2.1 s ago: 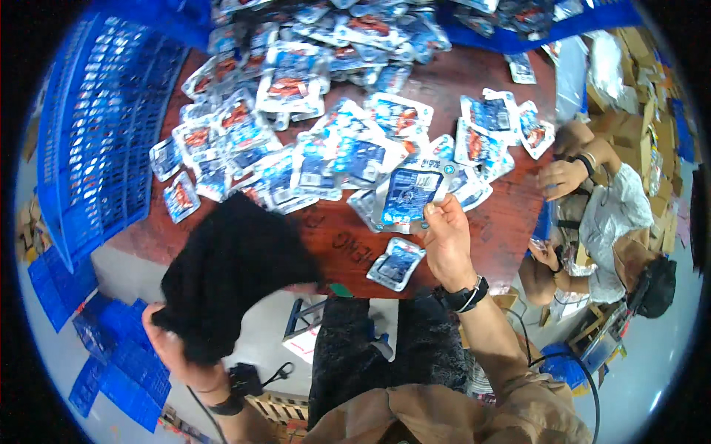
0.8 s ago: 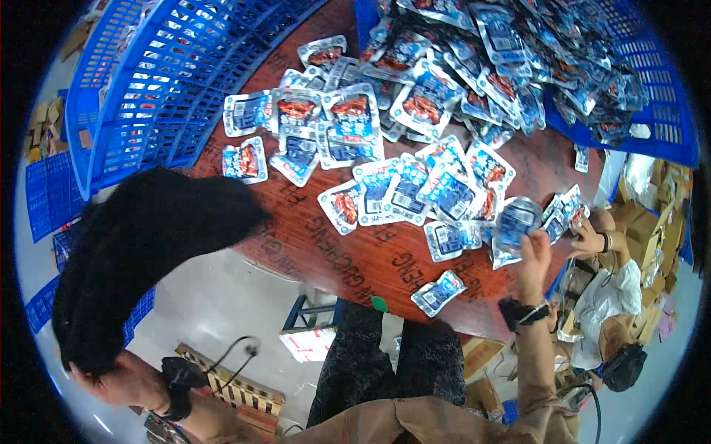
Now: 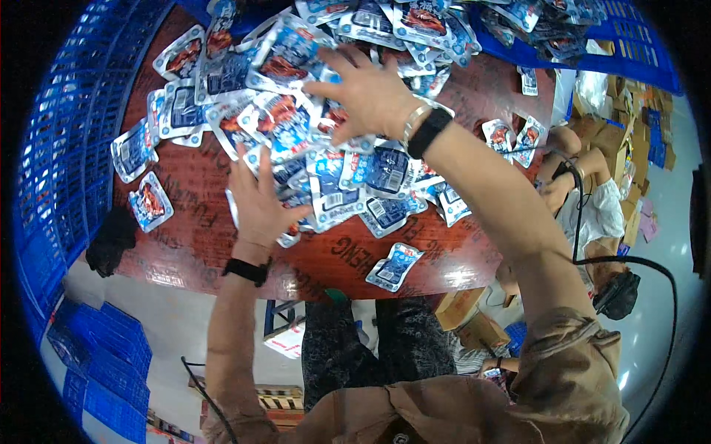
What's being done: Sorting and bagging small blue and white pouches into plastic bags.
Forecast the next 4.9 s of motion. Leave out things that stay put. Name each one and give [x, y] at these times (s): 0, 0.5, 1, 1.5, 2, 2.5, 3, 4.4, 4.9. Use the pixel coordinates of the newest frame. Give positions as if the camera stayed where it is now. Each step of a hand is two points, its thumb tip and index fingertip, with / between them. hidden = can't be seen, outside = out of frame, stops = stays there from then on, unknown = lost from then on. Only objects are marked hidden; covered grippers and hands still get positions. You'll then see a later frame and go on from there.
bunch of blue and white pouches: [339, 161] [418, 193] [442, 182] [469, 189] [508, 213] [527, 195] hidden [525, 215] hidden
left hand: [313, 209]/[264, 145] [368, 229]/[347, 188] [413, 239]/[388, 194] [457, 250]/[443, 220] [495, 253]/[498, 224] [519, 219]/[519, 213] [449, 208]/[427, 171] [449, 231]/[456, 212] [300, 181]/[268, 166]
right hand: [344, 138]/[311, 86] [436, 233]/[442, 207] [444, 252]/[432, 242] [480, 155]/[477, 117] [514, 214]/[528, 192] [527, 204]/[526, 204] [455, 65]/[468, 15] [484, 260]/[491, 244] [426, 234]/[445, 211]

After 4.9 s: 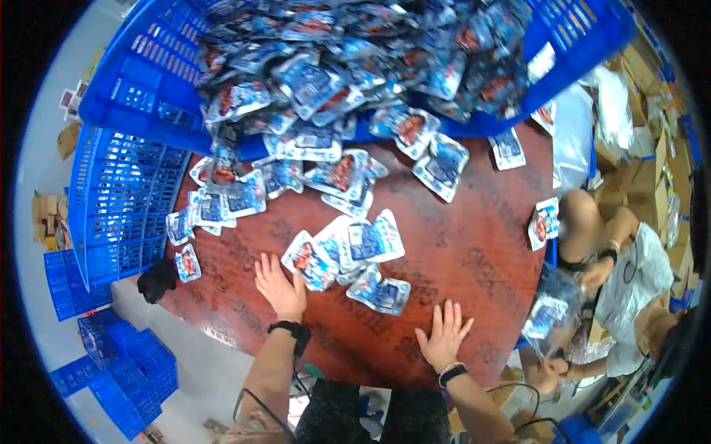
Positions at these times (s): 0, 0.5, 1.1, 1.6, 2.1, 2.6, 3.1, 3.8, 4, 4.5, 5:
heap of blue and white pouches: [378, 72] [373, 64] [396, 91] [374, 179] [398, 176] [391, 201] [392, 244] [400, 252] [404, 240] stops
right hand: [417, 331]/[437, 308] [310, 59]/[310, 43] [320, 50]/[314, 45] [366, 201]/[364, 157] [401, 34]/[399, 21] [402, 174]/[397, 136] [500, 341]/[521, 327] [450, 348]/[467, 329] [487, 345]/[499, 330] [489, 331]/[487, 334] [513, 223]/[523, 208]

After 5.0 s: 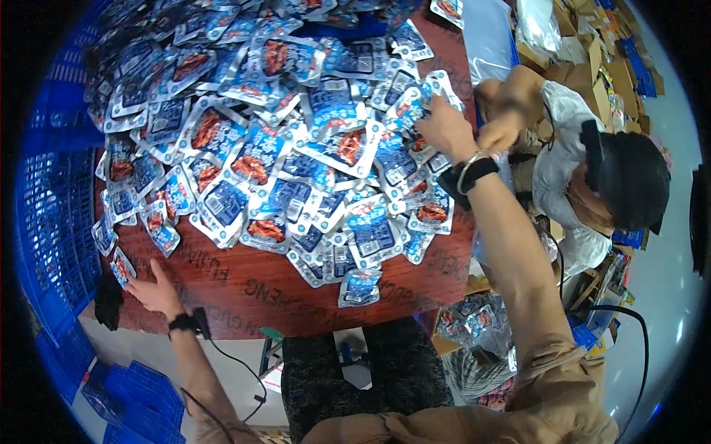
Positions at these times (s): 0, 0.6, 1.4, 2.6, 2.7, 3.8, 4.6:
bunch of blue and white pouches: [400, 166] [381, 171] [395, 168] [403, 214] [410, 215] [452, 221] hidden
bunch of blue and white pouches: hidden hidden hidden [341, 143] [341, 143] [341, 143] [353, 194]
left hand: [153, 259]/[128, 273] [123, 269]/[110, 279] [218, 303]/[194, 294] [428, 277]/[428, 267] [430, 279]/[431, 267] [471, 247]/[480, 233] [328, 279]/[289, 248]
right hand: [426, 122]/[435, 106] [420, 209]/[420, 207] [487, 51]/[494, 54] [420, 211]/[431, 169] [427, 213]/[438, 173] [482, 204]/[484, 190] [406, 189]/[411, 160]

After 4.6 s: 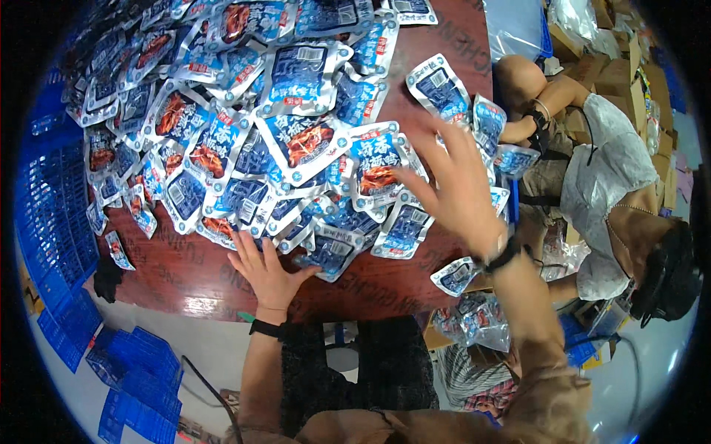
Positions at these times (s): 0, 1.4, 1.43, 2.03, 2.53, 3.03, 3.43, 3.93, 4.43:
bunch of blue and white pouches: [339, 178] [423, 189] [425, 188] [411, 190] [411, 190] [411, 190] [411, 190] [455, 217] [508, 183]
blue and white pouch: hidden [455, 155] [457, 150] [498, 218] [502, 211] [484, 206] hidden hidden hidden
left hand: [316, 266]/[269, 233] [408, 276]/[402, 234] [407, 275]/[401, 233] [414, 275]/[415, 237] [414, 275]/[414, 238] [409, 275]/[407, 237] [416, 275]/[413, 237] [455, 275]/[474, 249] [485, 255]/[488, 248]
right hand: [404, 177]/[411, 140] [460, 201]/[474, 172] [464, 198]/[476, 170] [510, 223]/[515, 208] [525, 219]/[516, 213] [473, 287]/[491, 262] [487, 209]/[501, 183] [495, 203]/[501, 181] [507, 205]/[506, 191]

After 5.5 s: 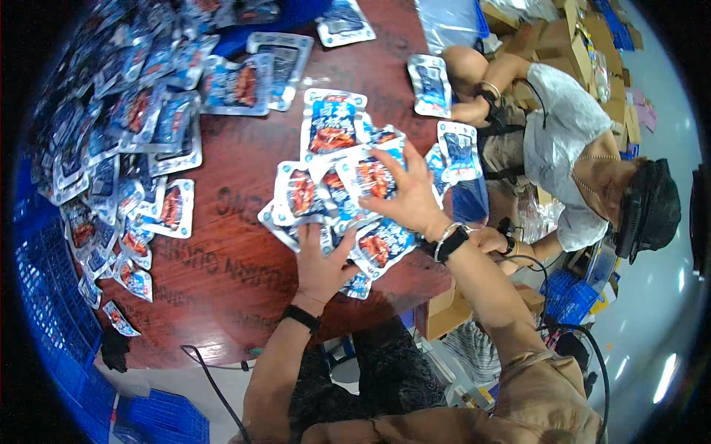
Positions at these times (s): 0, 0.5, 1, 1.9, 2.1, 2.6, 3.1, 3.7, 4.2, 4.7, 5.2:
bunch of blue and white pouches: [355, 194] [445, 188] [441, 181] hidden hidden hidden hidden hidden hidden hidden hidden
bunch of blue and white pouches: [133, 133] [133, 133] [133, 133] [127, 178] [171, 192] [324, 173] [410, 203] [449, 194] [464, 170] hidden hidden
bunch of blue and white pouches: hidden hidden hidden hidden hidden hidden [259, 243] [259, 243] [259, 243] [203, 213] [318, 230]
left hand: [353, 267]/[353, 231] [458, 213]/[466, 189] [331, 224]/[318, 197] [136, 202]/[103, 200] [180, 219]/[139, 205] [267, 258]/[226, 227] [409, 280]/[399, 257] [454, 246]/[472, 209] [403, 258]/[393, 225] [230, 273]/[164, 262] [340, 271]/[312, 242]
right hand: [364, 204]/[373, 152] [472, 196]/[476, 183] [449, 215]/[461, 189] [101, 147]/[103, 112] [164, 191]/[148, 153] [333, 48]/[352, 26] [387, 190]/[392, 153] [474, 171]/[465, 160] [463, 217]/[462, 192] [193, 112]/[180, 68] [328, 220]/[292, 194]

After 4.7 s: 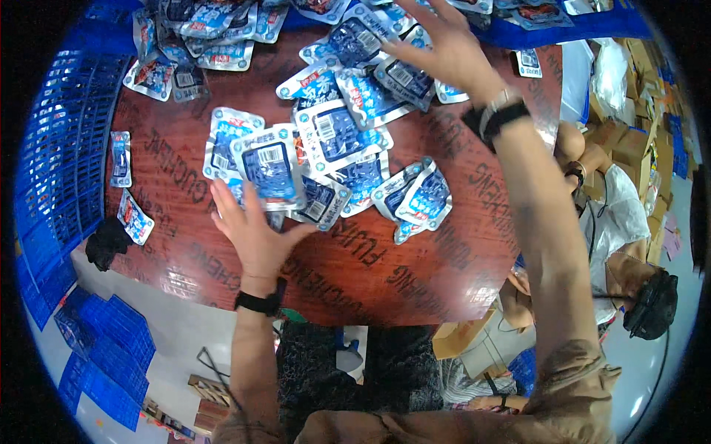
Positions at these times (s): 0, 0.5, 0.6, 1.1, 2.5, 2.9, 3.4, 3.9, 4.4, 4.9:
bunch of blue and white pouches: [328, 150] [412, 219] [435, 225] [518, 240] hidden hidden hidden hidden hidden hidden
small bunch of blue and white pouches: hidden [348, 104] [348, 104] [348, 104] [385, 114] [362, 114] [362, 114] hidden hidden hidden
heap of blue and white pouches: hidden hidden hidden hidden outside outside [414, 8] [369, 81] [383, 101] [373, 144]
left hand: [316, 223]/[254, 178] [418, 264]/[414, 228] [442, 266]/[442, 233] [514, 260]/[535, 242] [229, 128]/[200, 119] [237, 134]/[206, 123] [234, 138]/[205, 129] [230, 138]/[201, 127] [235, 137]/[204, 124] [220, 141]/[196, 126]
right hand: [389, 54]/[395, 9] [434, 215]/[421, 178] [460, 219]/[457, 188] [548, 260]/[549, 249] [431, 89]/[444, 73] outside outside [393, 83]/[398, 44] outside [409, 97]/[419, 73]

